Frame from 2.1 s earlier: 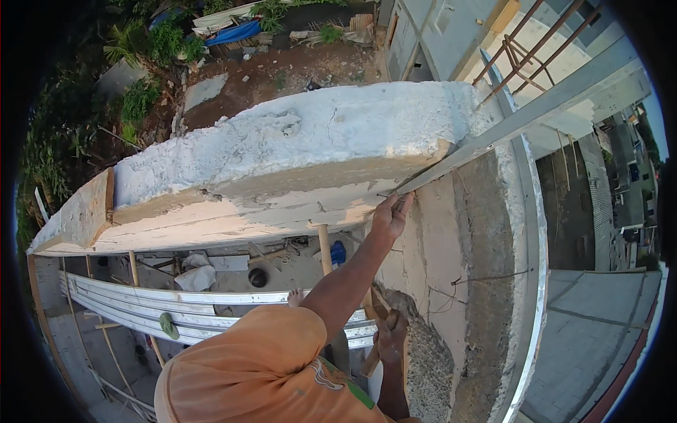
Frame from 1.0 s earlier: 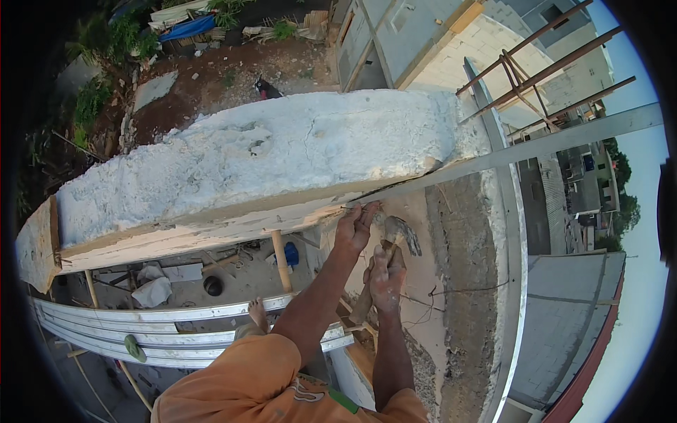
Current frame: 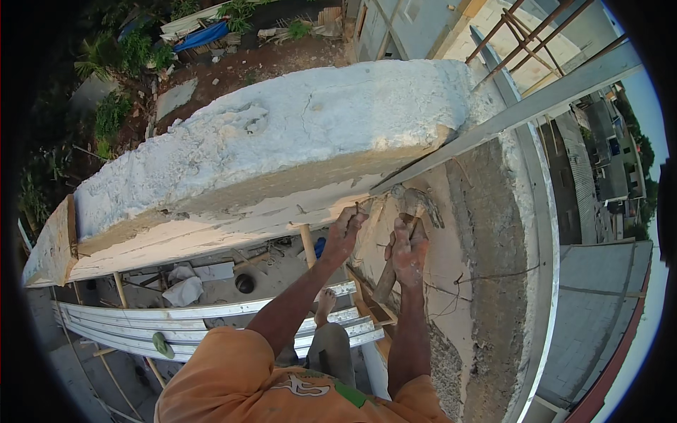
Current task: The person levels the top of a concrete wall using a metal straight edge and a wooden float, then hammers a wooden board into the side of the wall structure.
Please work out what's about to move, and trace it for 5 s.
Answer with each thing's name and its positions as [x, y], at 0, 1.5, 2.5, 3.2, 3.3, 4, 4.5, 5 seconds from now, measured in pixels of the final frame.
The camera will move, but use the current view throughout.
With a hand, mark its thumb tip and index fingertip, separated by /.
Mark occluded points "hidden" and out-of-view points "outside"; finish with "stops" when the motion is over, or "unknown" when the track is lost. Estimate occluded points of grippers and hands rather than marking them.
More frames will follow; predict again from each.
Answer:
wooden-handled claw hammer: [401, 238] [407, 236] [405, 256] [392, 260] [396, 262] [392, 260] [390, 251] [392, 245]
small steel nail: [362, 201] [389, 198] [392, 193] [391, 200] [392, 202] [390, 204] hidden hidden
left hand: [361, 218]/[362, 213] [392, 204]/[398, 197] [387, 195]/[390, 192] [384, 192]/[387, 190] [384, 191]/[387, 189] [383, 190]/[386, 188] [389, 194]/[400, 197] [388, 189]/[393, 190]
right hand: [400, 220]/[399, 218] [402, 223]/[401, 221] [398, 245]/[400, 241] [393, 253]/[395, 247] [395, 253]/[395, 248] [389, 249]/[389, 245] [385, 240]/[381, 242] [392, 242]/[394, 239]

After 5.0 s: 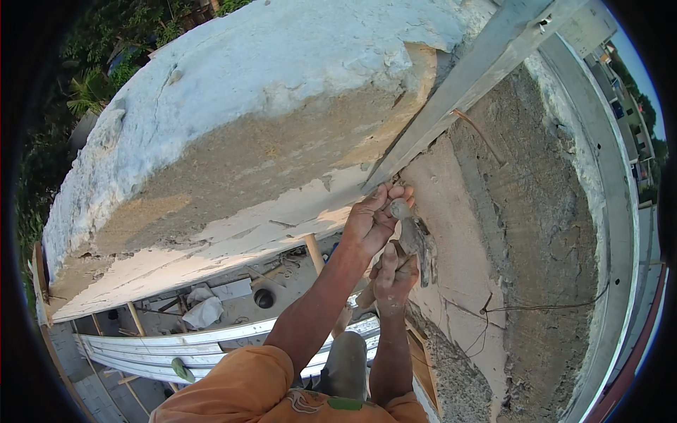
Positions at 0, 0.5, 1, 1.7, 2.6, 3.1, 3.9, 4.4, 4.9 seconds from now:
wooden-handled claw hammer: [395, 259] [401, 267] [416, 288] [358, 347] [342, 371] [361, 318] [374, 260] [379, 274] [362, 246]
left hand: [382, 188]/[390, 188] [379, 188]/[389, 185] [375, 188]/[392, 188] [348, 260]/[348, 229] [524, 38]/[487, 9] [469, 109]/[424, 18] [455, 95]/[431, 20] [450, 97]/[415, 20] [462, 98]/[422, 24]
right hand: [393, 256]/[398, 251] [390, 258]/[393, 253] [395, 270]/[401, 259] [360, 323]/[358, 329] [327, 375]/[334, 371] [354, 303]/[356, 304] [364, 249]/[365, 249] [367, 255]/[377, 253] [354, 239]/[359, 241]

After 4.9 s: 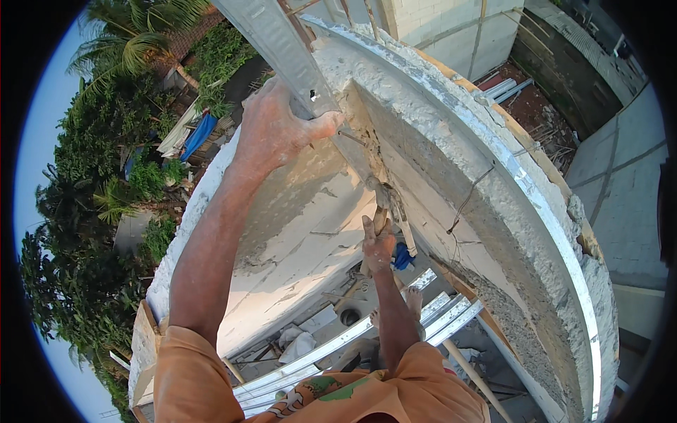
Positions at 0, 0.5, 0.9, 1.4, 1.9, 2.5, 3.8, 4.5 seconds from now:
wooden-handled claw hammer: [379, 223] [390, 228] [388, 230] [377, 225] [386, 228] [386, 265] [436, 315] hidden
left hand: [339, 120]/[310, 88] [337, 116]/[306, 96] [334, 120]/[306, 92] [338, 121]/[310, 88] [335, 118]/[309, 86] [335, 119]/[329, 94] [351, 124]/[317, 78] [360, 116]/[345, 97]
right hand: [370, 221]/[376, 221] [373, 221]/[381, 214] [375, 218]/[378, 215] [364, 215]/[368, 216] [374, 223]/[377, 229] [372, 265]/[377, 263] [422, 319]/[428, 319] [396, 308]/[406, 311]

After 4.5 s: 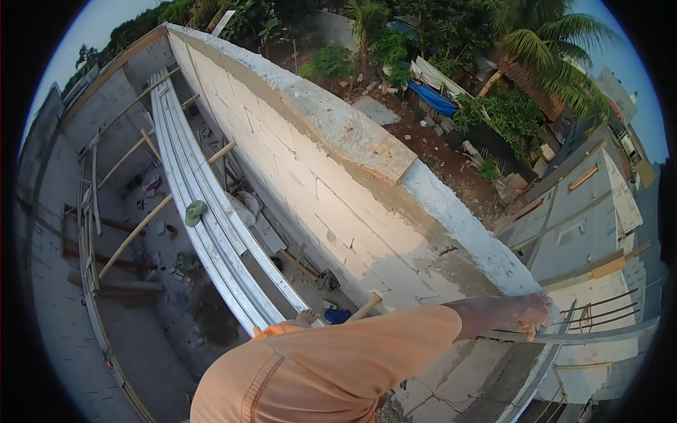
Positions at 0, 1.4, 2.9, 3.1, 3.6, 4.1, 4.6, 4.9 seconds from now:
wooden-handled claw hammer: hidden [360, 382] [357, 375] [352, 373] [349, 372] [359, 377] [377, 353] [382, 348]
left hand: [525, 343]/[534, 332] [518, 337]/[540, 318] [342, 143]/[343, 150] [356, 135]/[351, 143] [357, 138]/[358, 141] [371, 262]/[372, 255] [380, 350]/[395, 336] [396, 334]/[393, 330]
right hand: [383, 367]/[378, 373] [365, 380]/[361, 387] [359, 373]/[359, 381] [352, 370]/[352, 379] [355, 376]/[356, 384] [364, 372]/[368, 378] [362, 357]/[374, 357] [384, 384]/[402, 386]

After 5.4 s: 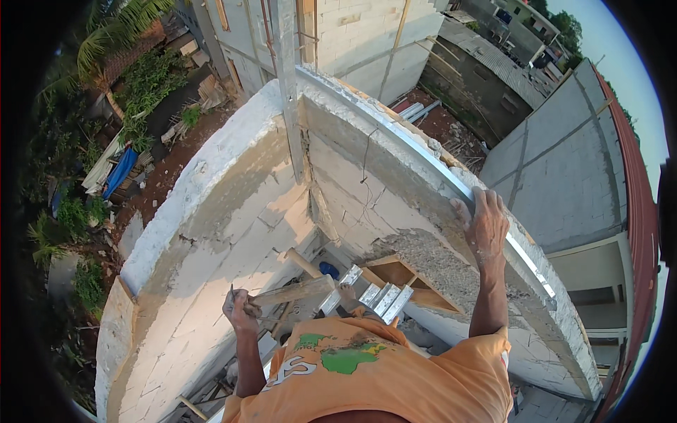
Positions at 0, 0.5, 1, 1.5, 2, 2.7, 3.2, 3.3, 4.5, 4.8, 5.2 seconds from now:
wooden-handled claw hammer: [284, 295] [276, 305] [282, 308] [276, 316] [276, 320] [247, 344] [239, 357] [241, 364] [247, 382] stops
long silver metal straight edge: [439, 169] [437, 163] [454, 143] [503, 139] [541, 106] [130, 289] [130, 369] [132, 387] [170, 405] [167, 403] [166, 400]
left hand: [242, 293]/[244, 294] [237, 308]/[240, 308] [242, 308]/[245, 308] [232, 292]/[246, 289] [237, 270]/[247, 263] [190, 307]/[182, 271] [189, 342]/[176, 330] [192, 353]/[180, 343] [200, 386]/[192, 379] [198, 384]/[193, 377] [203, 381]/[194, 374]
right hand: [459, 205]/[476, 191] [468, 198]/[479, 194] [520, 213]/[529, 212] [565, 243]/[569, 248] [519, 265]/[503, 261] [277, 294]/[273, 282] [288, 62]/[328, 29] [279, 52]/[317, 23] [281, 54]/[298, 51] [283, 54]/[300, 53] [292, 54]/[299, 55]

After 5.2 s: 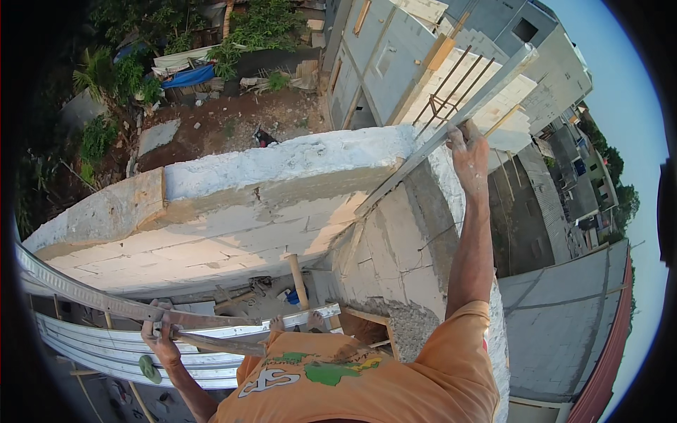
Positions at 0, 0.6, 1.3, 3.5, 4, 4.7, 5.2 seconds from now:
wooden-handled claw hammer: [212, 343] [218, 342] [251, 317] [159, 253] [162, 245] [166, 254] [169, 253]
long silver metal straight edge: [116, 306] [130, 302] [154, 201] [516, 346] [502, 344] [495, 315] [494, 275]
left hand: [166, 315]/[159, 302] [176, 311]/[168, 296] [240, 265]/[240, 249] [127, 236]/[111, 221] [126, 230]/[112, 218] [130, 235]/[113, 220] [134, 234]/[116, 217]
right hand: [453, 127]/[453, 130] [450, 167]/[460, 159] [275, 292]/[277, 263] [496, 382]/[501, 383] [495, 390]/[506, 378] [494, 380]/[511, 365] [496, 350]/[523, 339]

